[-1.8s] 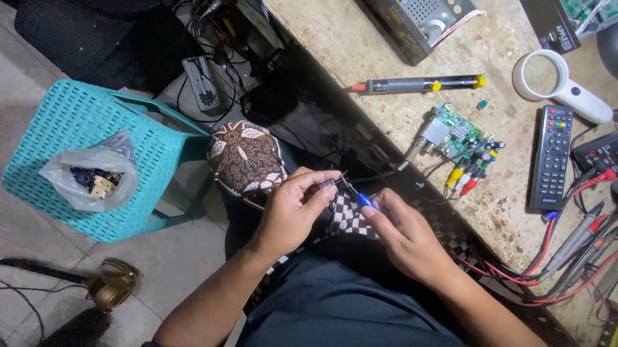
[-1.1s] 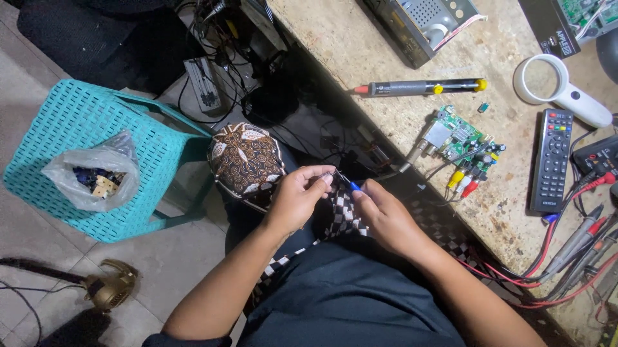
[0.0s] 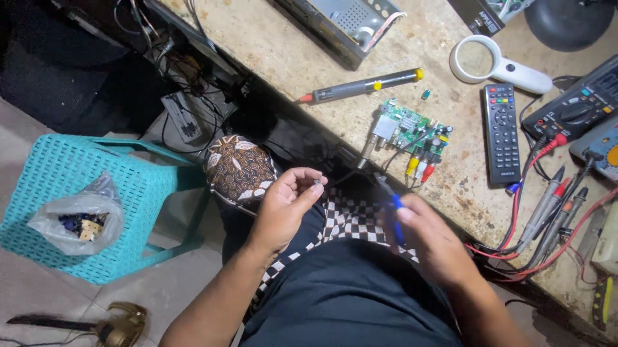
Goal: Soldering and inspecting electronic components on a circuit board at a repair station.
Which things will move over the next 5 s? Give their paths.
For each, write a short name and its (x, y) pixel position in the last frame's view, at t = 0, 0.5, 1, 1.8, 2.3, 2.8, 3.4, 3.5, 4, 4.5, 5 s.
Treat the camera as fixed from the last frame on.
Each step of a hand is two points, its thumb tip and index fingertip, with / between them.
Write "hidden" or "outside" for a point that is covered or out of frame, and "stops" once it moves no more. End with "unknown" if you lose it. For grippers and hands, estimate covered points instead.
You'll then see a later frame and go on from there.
blue-handled wire cutters: (394, 204) (599, 226) stops
small purple-grey capacitor: (319, 181) (378, 208) (445, 216) (470, 163) (466, 160) (459, 152) (455, 152) (454, 152) (452, 150) (447, 155) (436, 151)
green circuit board with RCA plugs: (412, 130) (412, 130) (412, 130) (415, 134) (414, 141) (414, 141) (413, 141) (413, 140) (413, 140) (405, 143) (389, 148)
left hand: (320, 188)/(321, 177) (374, 201)/(374, 200) (433, 204)/(433, 207) (413, 154)/(394, 106) (411, 162)/(395, 104) (413, 161)/(395, 107) (409, 160)/(392, 106) (409, 160)/(392, 106) (409, 160)/(392, 106) (401, 163)/(380, 111) (394, 168)/(361, 125)
right hand: (401, 211)/(388, 222) (582, 230)/(606, 230) (441, 222)/(454, 206) (467, 170)/(479, 155) (464, 165)/(478, 155) (454, 158)/(464, 153) (453, 158)/(462, 152) (453, 157)/(461, 151) (455, 158)/(461, 150) (448, 161)/(456, 153) (438, 156)/(443, 149)

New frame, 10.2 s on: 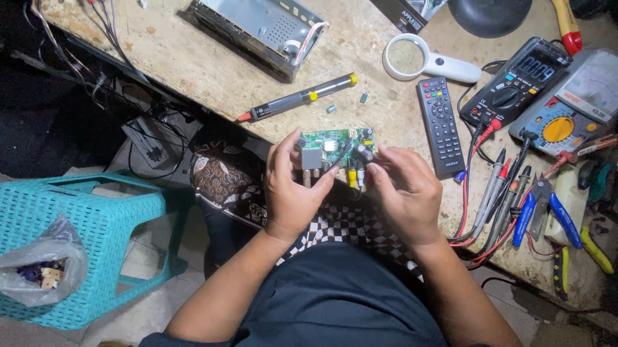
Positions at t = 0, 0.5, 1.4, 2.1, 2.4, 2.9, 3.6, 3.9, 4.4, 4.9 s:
small purple-grey capacitor: (367, 155) (369, 158) (373, 155) (362, 177) (368, 188) (373, 190) (364, 189) (363, 187) (360, 176) hidden
green circuit board with RCA plugs: (335, 149) (340, 149) (347, 149) (361, 161) (358, 166) (359, 166) (368, 175) (371, 173) (370, 172) (373, 150)
left hand: (335, 171)/(298, 128) (334, 170)/(298, 126) (335, 170)/(307, 123) (336, 168)/(324, 130) (362, 177)/(325, 130) (371, 172)/(326, 129) (363, 174)/(334, 137) (360, 170)/(343, 135) (364, 155)/(372, 146) (352, 143)/(350, 131)
right hand: (372, 165)/(379, 148) (375, 162)/(381, 151) (395, 166)/(399, 146) (364, 215)/(390, 144) (378, 209)/(396, 156) (377, 208)/(392, 159) (374, 219)/(395, 158) (368, 214)/(393, 151) (364, 187)/(397, 142) (361, 163)/(386, 121)

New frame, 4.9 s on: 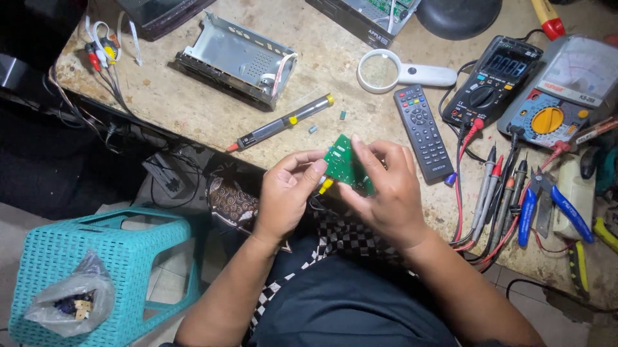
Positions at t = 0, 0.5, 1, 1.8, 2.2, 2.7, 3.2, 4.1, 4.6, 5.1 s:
small purple-grey capacitor: hidden hidden hidden (360, 179) (353, 178) (361, 192) (353, 191) (335, 177) stops
green circuit board with RCA plugs: (348, 166) (346, 157) (352, 161) (370, 175) (365, 175) (369, 184) (362, 184) (351, 176) stops
left hand: (326, 161)/(326, 150) (321, 150)/(325, 138) (324, 154)/(330, 141) (355, 178)/(353, 168) (349, 177)/(349, 165) (354, 196)/(352, 189) (343, 194)/(345, 185) (333, 170)/(342, 155) (339, 168)/(343, 157) (341, 166)/(345, 157)
right hand: (339, 178)/(354, 137) (335, 175)/(355, 130) (337, 178)/(361, 139) (363, 201)/(388, 165) (359, 199)/(383, 170) (355, 204)/(385, 172) (355, 205)/(389, 170) (350, 191)/(369, 169) (350, 192)/(359, 175) (354, 191)/(362, 174)

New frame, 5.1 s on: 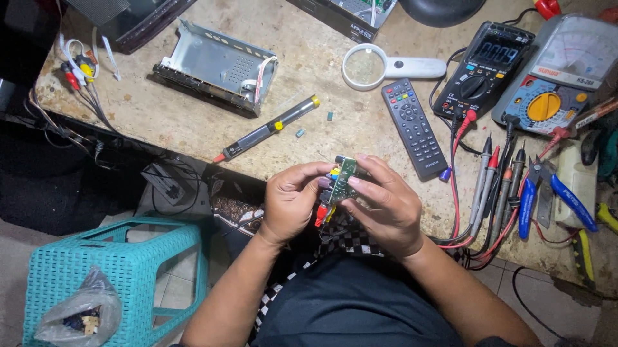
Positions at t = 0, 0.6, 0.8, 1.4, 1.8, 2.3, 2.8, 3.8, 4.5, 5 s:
small purple-grey capacitor: (324, 183) (324, 185) (325, 189) (336, 193) (336, 191) (336, 207) (343, 224) hidden hidden hidden
green circuit board with RCA plugs: (342, 180) (340, 183) (337, 186) (344, 185) (343, 185) (340, 198) (346, 206) (313, 157) stops
left hand: (328, 173)/(332, 163) (328, 173)/(331, 166) (330, 175)/(332, 168) (323, 188)/(322, 169) (323, 187)/(324, 170) (328, 207)/(324, 192) (337, 227)/(334, 209) (292, 160)/(294, 150) (288, 163)/(286, 147) (289, 163)/(292, 149)
right hand: (343, 198)/(348, 181) (342, 199)/(344, 185) (343, 201)/(344, 187) (339, 211)/(353, 184) (339, 212)/(353, 185) (338, 230)/(359, 194) (339, 246)/(383, 208) (313, 180)/(317, 152) (315, 185)/(316, 160) (318, 186)/(318, 159)

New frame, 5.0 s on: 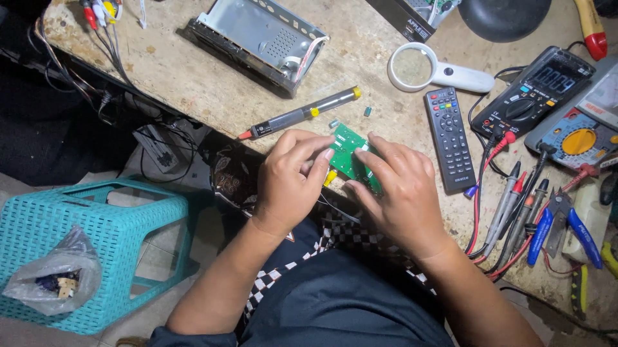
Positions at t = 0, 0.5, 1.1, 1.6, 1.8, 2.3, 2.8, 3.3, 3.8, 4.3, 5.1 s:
small purple-grey capacitor: hidden hidden (382, 206) (416, 226) (416, 225) (412, 187) (403, 188) (398, 187) (400, 189) (400, 188) (407, 196)
green circuit board with RCA plugs: (351, 152) (350, 154) (394, 197) (416, 205) (422, 210) (401, 177) (381, 180) (375, 186) (379, 187) (385, 189) (384, 190)
left hand: (329, 154)/(335, 139) (334, 154)/(335, 151) (399, 232)/(386, 180) (405, 214)/(414, 194) (406, 212)/(421, 196) (405, 179)/(402, 164) (373, 161)/(380, 153) (378, 163)/(384, 156) (379, 164)/(389, 161) (381, 167)/(391, 164) (380, 167)/(394, 167)
right hand: (350, 182)/(357, 154) (350, 183)/(356, 156) (373, 225)/(412, 173) (413, 223)/(436, 191) (392, 225)/(429, 189) (427, 199)/(443, 172) (397, 202)/(414, 180) (397, 194)/(407, 180) (398, 195)/(409, 181) (399, 195)/(404, 180) (395, 204)/(417, 188)

